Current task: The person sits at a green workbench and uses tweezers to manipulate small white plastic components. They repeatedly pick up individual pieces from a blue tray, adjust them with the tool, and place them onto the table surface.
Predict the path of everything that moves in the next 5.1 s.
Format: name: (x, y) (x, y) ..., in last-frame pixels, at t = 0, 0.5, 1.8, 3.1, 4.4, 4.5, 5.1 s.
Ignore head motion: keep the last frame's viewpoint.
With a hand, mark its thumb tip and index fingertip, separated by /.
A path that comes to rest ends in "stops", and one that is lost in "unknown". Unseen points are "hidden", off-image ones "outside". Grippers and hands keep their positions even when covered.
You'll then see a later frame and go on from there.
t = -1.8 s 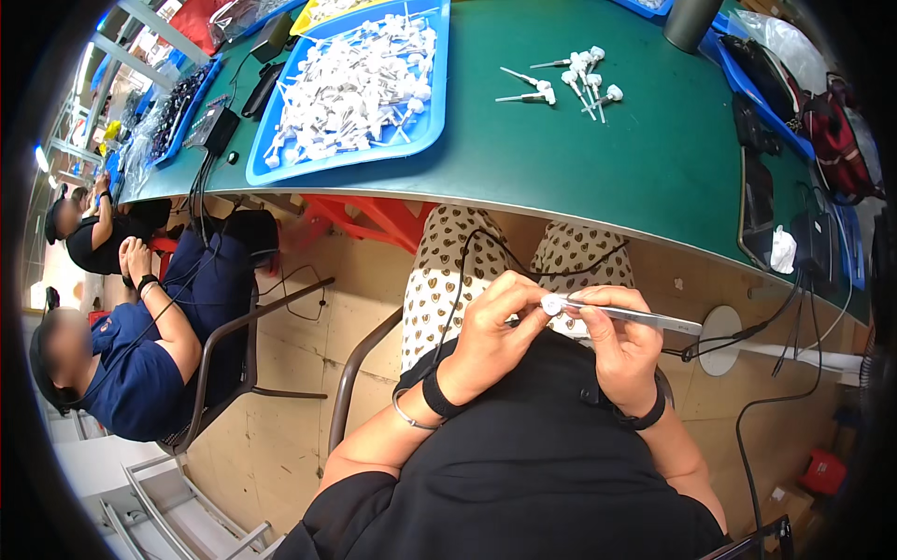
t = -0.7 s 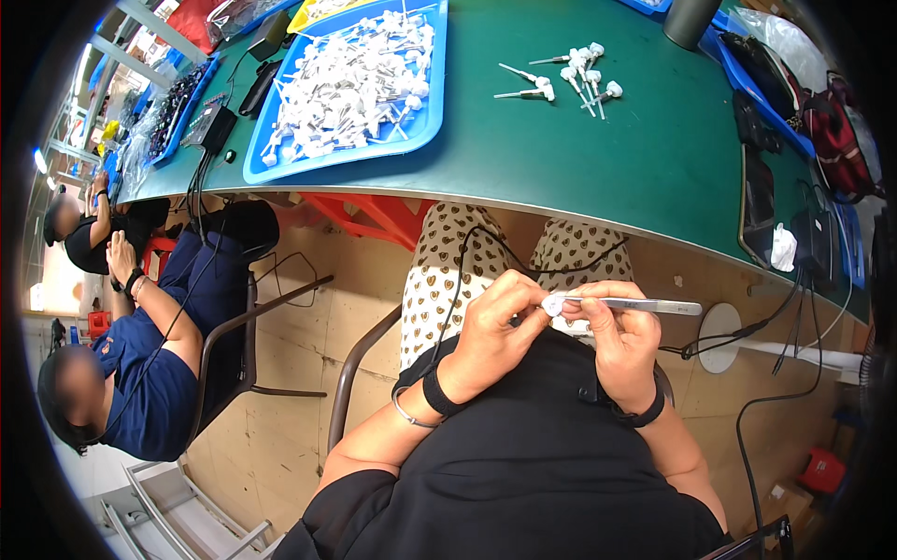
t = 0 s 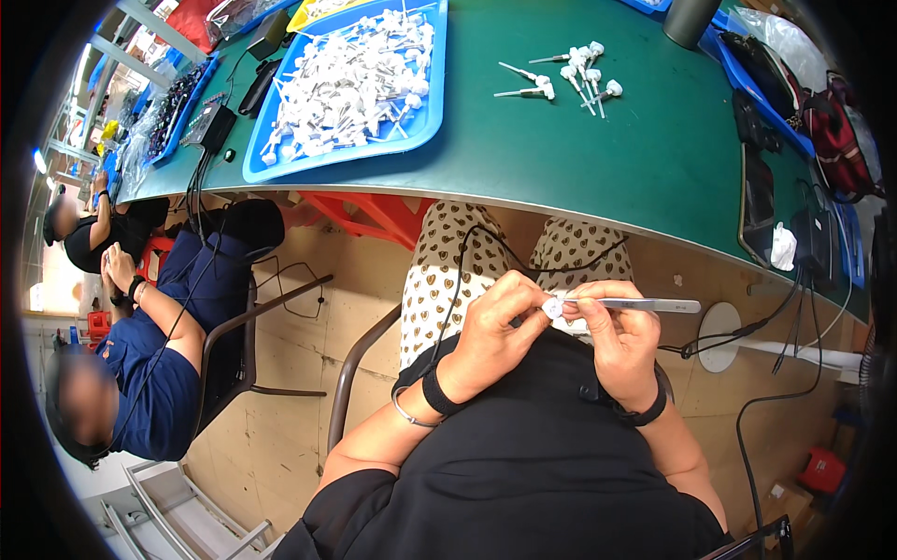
metal tweezers: (632, 304) (634, 311) (631, 308) (628, 323) (624, 320) (615, 327) (655, 301)
white plastic pump with tube: (552, 307) (553, 309) (556, 308) (558, 308) (557, 311) (556, 312) (511, 220)
left hand: (553, 308)/(548, 306) (552, 310)/(549, 307) (555, 311)/(551, 305) (552, 313)/(549, 305) (553, 315)/(552, 308) (552, 315)/(551, 308) (511, 223)/(514, 220)
right hand: (582, 299)/(580, 294) (578, 304)/(579, 298) (579, 303)/(579, 297) (570, 313)/(572, 301) (567, 312)/(572, 309) (565, 313)/(567, 310) (607, 300)/(612, 285)

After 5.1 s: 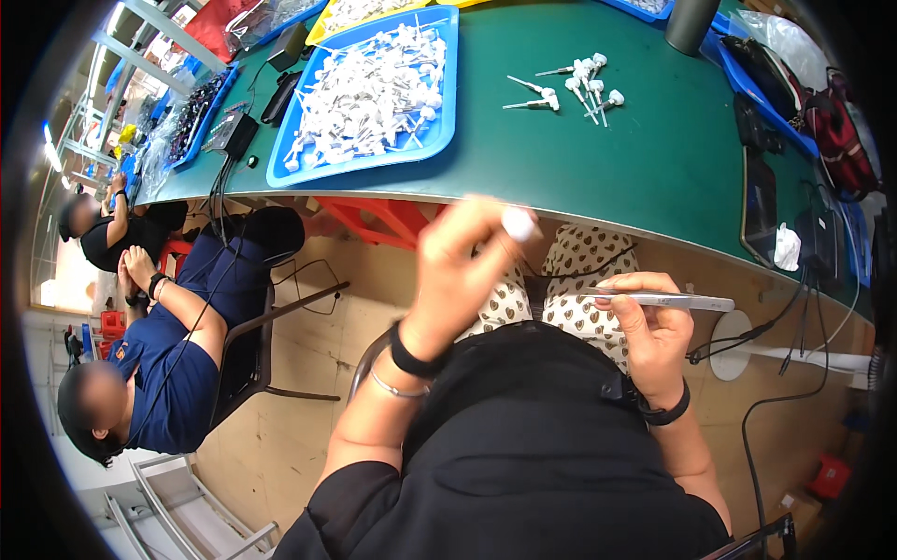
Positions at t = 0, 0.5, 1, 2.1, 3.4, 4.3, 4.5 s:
metal tweezers: (656, 300) (688, 300) (709, 297) (695, 295) (628, 324) (627, 317) (626, 317)
white plastic pump with tube: (534, 87) (534, 87) hidden hidden (554, 309) stops
left hand: (518, 227)/(521, 224) (539, 106)/(501, 49) (606, 113)/(590, 72) (531, 108)/(515, 108) (550, 317)/(550, 310) (552, 326)/(556, 316) (551, 324)/(556, 316)
right hand: (610, 299)/(614, 285) (641, 296)/(644, 281) (660, 288)/(665, 274) (659, 291)/(655, 276) (574, 317)/(575, 305) stops

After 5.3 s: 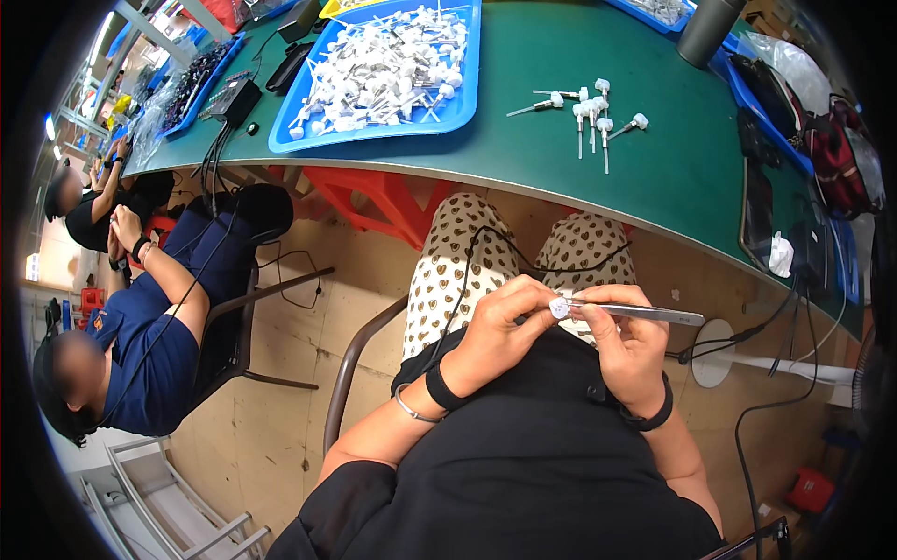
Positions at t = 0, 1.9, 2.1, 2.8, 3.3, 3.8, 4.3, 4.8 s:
metal tweezers: (636, 311) (632, 301) (637, 316) (628, 315) (627, 314) (615, 321) (621, 282) (640, 316)
right hand: (582, 306)/(586, 296) (578, 309)/(581, 305) (580, 309)/(585, 299) (571, 310)/(573, 301) (572, 308)/(574, 302) (569, 311)/(570, 308) (590, 289)/(574, 283) (595, 321)/(600, 280)

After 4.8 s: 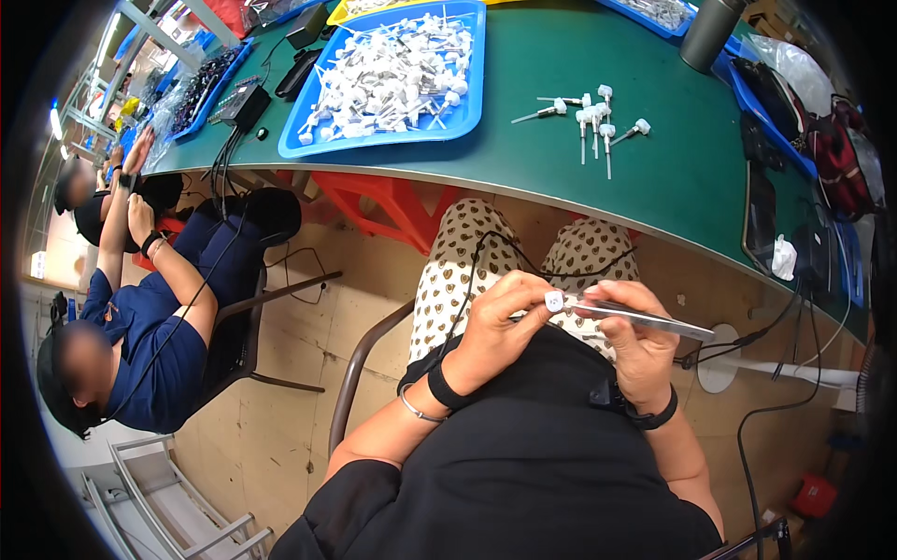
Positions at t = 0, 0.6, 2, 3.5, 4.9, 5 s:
metal tweezers: (642, 319) (640, 297) (599, 296) (631, 299) stops
right hand: (597, 324)/(602, 284) (611, 292)/(596, 283) (573, 304)/(564, 293) (590, 304)/(587, 299) (595, 297)/(588, 291) (594, 297)/(588, 290)

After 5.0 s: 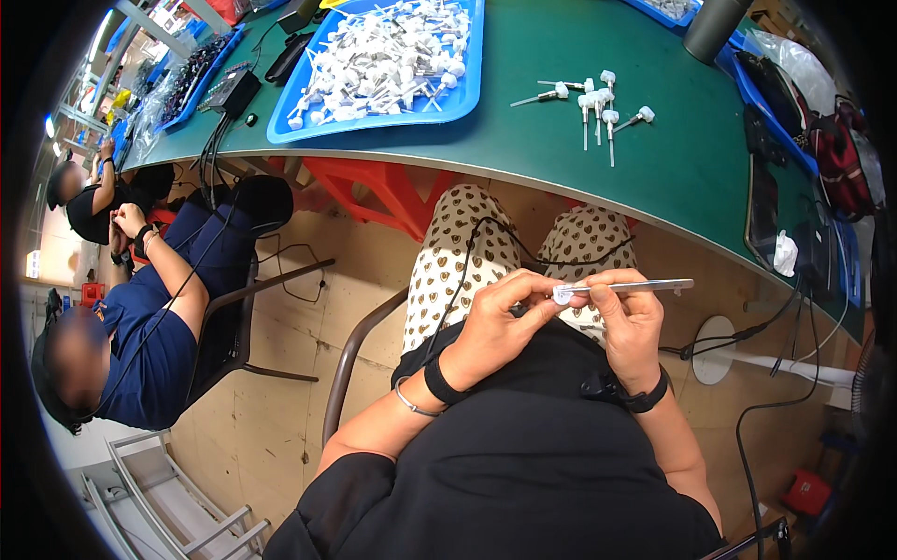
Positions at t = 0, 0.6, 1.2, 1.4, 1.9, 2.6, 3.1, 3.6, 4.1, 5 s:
metal tweezers: (631, 287) (631, 295) (630, 299) (630, 300) (625, 316) (630, 289) (635, 281) (629, 298) (639, 290) (670, 279)
white plastic pump with tube: (562, 294) (560, 297) (561, 299) (563, 300) (562, 298) (560, 301) (559, 294) (561, 297) (549, 279) hidden
left hand: (557, 303)/(560, 288) (556, 303)/(559, 291) (555, 304)/(562, 292) (555, 306)/(561, 293) (555, 304)/(560, 292) (556, 308)/(563, 298) (553, 307)/(559, 286) (557, 306)/(558, 292) (554, 297)/(557, 262) (381, 25)/outside
right hand: (595, 288)/(588, 281) (590, 292)/(586, 286) (583, 295)/(582, 290) (582, 296)/(583, 294) (575, 304)/(581, 296) (589, 295)/(585, 286) (603, 281)/(597, 274) (585, 295)/(583, 288) (602, 287)/(602, 273) (639, 274)/(638, 260)

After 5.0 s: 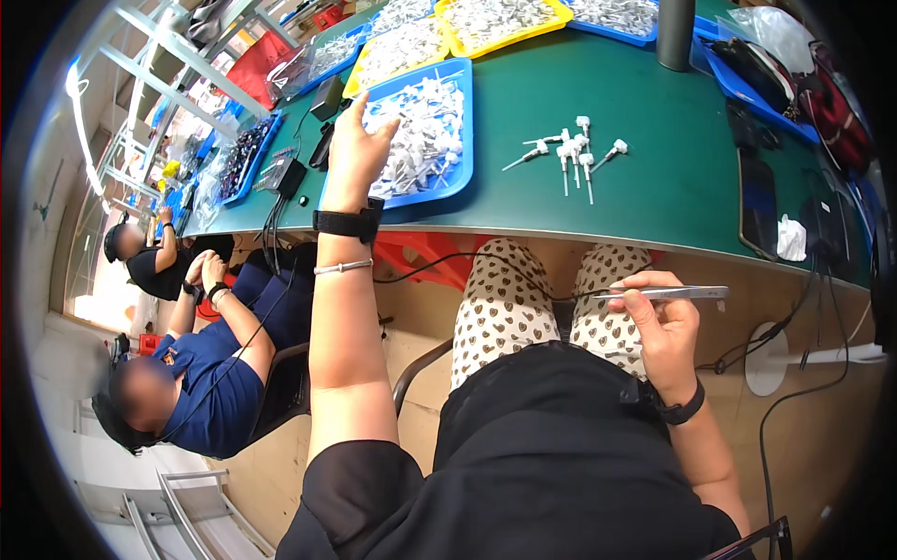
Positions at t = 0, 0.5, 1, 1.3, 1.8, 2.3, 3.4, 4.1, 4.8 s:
metal tweezers: (659, 293) (685, 289) (659, 299) (635, 325) (628, 320) (630, 320) (631, 308) stops
white plastic pump with tube: (530, 155) (541, 149) (562, 289) (572, 322) (569, 323) (570, 326) (572, 331) stops
left hand: (397, 116)/(376, 91) (537, 157)/(522, 153) (562, 300)/(565, 290) (571, 332)/(573, 322) stops
right hand: (628, 293)/(627, 282) (651, 285)/(649, 272) (626, 303)/(622, 284) (594, 324)/(595, 311) (588, 323)/(590, 315) (591, 319)/(591, 315) stops

